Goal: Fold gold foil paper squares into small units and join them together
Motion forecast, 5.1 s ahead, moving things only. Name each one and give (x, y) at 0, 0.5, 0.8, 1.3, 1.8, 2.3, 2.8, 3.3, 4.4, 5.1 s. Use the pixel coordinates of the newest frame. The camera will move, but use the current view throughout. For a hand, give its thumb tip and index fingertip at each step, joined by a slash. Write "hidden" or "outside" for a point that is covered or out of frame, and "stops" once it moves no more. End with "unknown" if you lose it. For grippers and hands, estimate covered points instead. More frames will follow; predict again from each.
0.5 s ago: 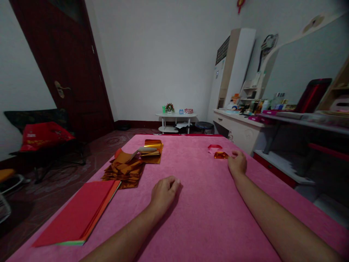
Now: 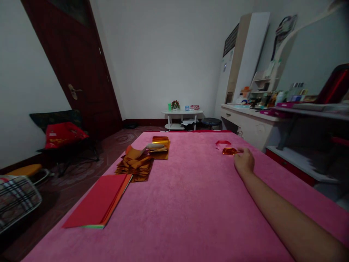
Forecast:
gold foil sheet with white back: hidden hidden (154, 146) (185, 147) (184, 178) (186, 176) (185, 173) (181, 172) (181, 166) (181, 166)
right hand: (238, 154)/(238, 149) (234, 155)/(236, 149) (232, 156)/(234, 150) (222, 151)/(223, 145) (195, 184)/(184, 181) (191, 182)/(184, 178) (190, 171)/(189, 177) (187, 171)/(189, 169) (188, 159)/(187, 158) (187, 159)/(187, 161)

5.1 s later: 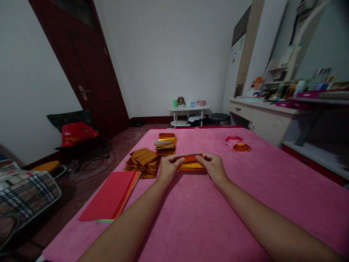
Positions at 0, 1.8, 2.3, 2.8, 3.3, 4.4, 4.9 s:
right hand: (197, 156)/(196, 158) (199, 159)/(202, 162) (198, 153)/(196, 154) (200, 153)/(198, 155) (201, 153)/(198, 155) (202, 154)/(201, 152) (203, 153)/(201, 152)

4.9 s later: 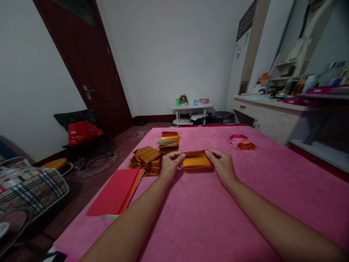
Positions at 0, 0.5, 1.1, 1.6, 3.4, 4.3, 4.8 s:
gold foil sheet with white back: (196, 160) (196, 156) (198, 170) (198, 172) (201, 172) (197, 172) (199, 157)
left hand: (185, 155)/(186, 155) (183, 153)/(184, 152) (185, 164)/(186, 166) (185, 167)/(186, 167) unknown
right hand: (207, 152)/(204, 150) (209, 151)/(206, 148) (207, 162)/(208, 166) (207, 166)/(207, 167) (168, 189)/(181, 159) (200, 169)/(201, 158) (205, 154)/(207, 150)

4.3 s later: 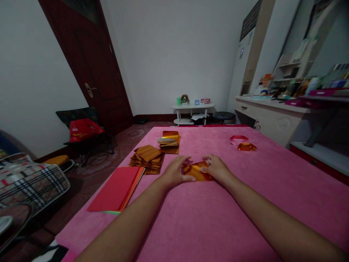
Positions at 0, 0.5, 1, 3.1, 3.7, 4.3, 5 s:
gold foil sheet with white back: (197, 172) (199, 157) (193, 150) (205, 169) (194, 165) stops
left hand: (196, 182)/(192, 158) (195, 162)/(195, 163) (191, 155)/(190, 157) (197, 166)/(197, 162) (187, 154)/(187, 155) (188, 156)/(187, 155) (189, 156)/(188, 157)
right hand: (200, 169)/(201, 158) (205, 154)/(207, 151) (197, 157)/(198, 159) (199, 166)/(195, 169) (203, 156)/(201, 158) (204, 156)/(203, 158) (205, 156)/(204, 159)

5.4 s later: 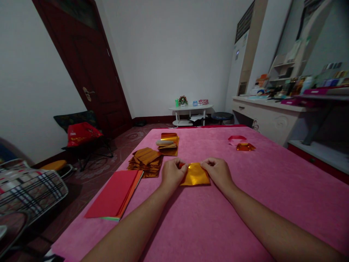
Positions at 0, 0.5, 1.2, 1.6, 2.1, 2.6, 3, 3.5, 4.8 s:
gold foil sheet with white back: (195, 175) (194, 176) (197, 177) (197, 175) (195, 176) (196, 177) (196, 176) (196, 176) (188, 150)
left hand: (188, 165)/(187, 168) (188, 168)/(186, 163) (197, 180)/(196, 172) (191, 181)/(196, 173) (191, 184)/(197, 171) (191, 184)/(197, 170) (191, 184)/(196, 171) (193, 185)/(196, 169) (190, 156)/(189, 162)
right hand: (202, 163)/(202, 167) (203, 168)/(203, 170) (204, 168)/(204, 168) (171, 209)/(179, 173) (202, 220)/(207, 183) (191, 235)/(194, 189) (204, 171)/(209, 170) (200, 167)/(204, 167) (188, 158)/(191, 170)

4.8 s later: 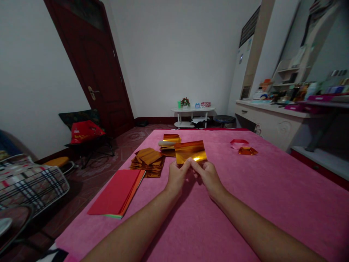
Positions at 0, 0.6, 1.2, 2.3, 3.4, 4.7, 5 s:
gold foil sheet with white back: (191, 152) (204, 149) (186, 157) (189, 168) (186, 169) (191, 155) (191, 157)
left hand: (192, 158)/(191, 164) (178, 153)/(181, 162) (186, 158)/(182, 165) (185, 166)/(184, 160) (185, 176)/(183, 182) (184, 159)/(183, 163) (187, 162)/(188, 162)
right hand: (191, 160)/(193, 172) (207, 155)/(208, 163) (219, 151)/(220, 159) (200, 171)/(194, 172) (197, 175)/(195, 179) (201, 160)/(197, 159) (200, 161)/(197, 160)

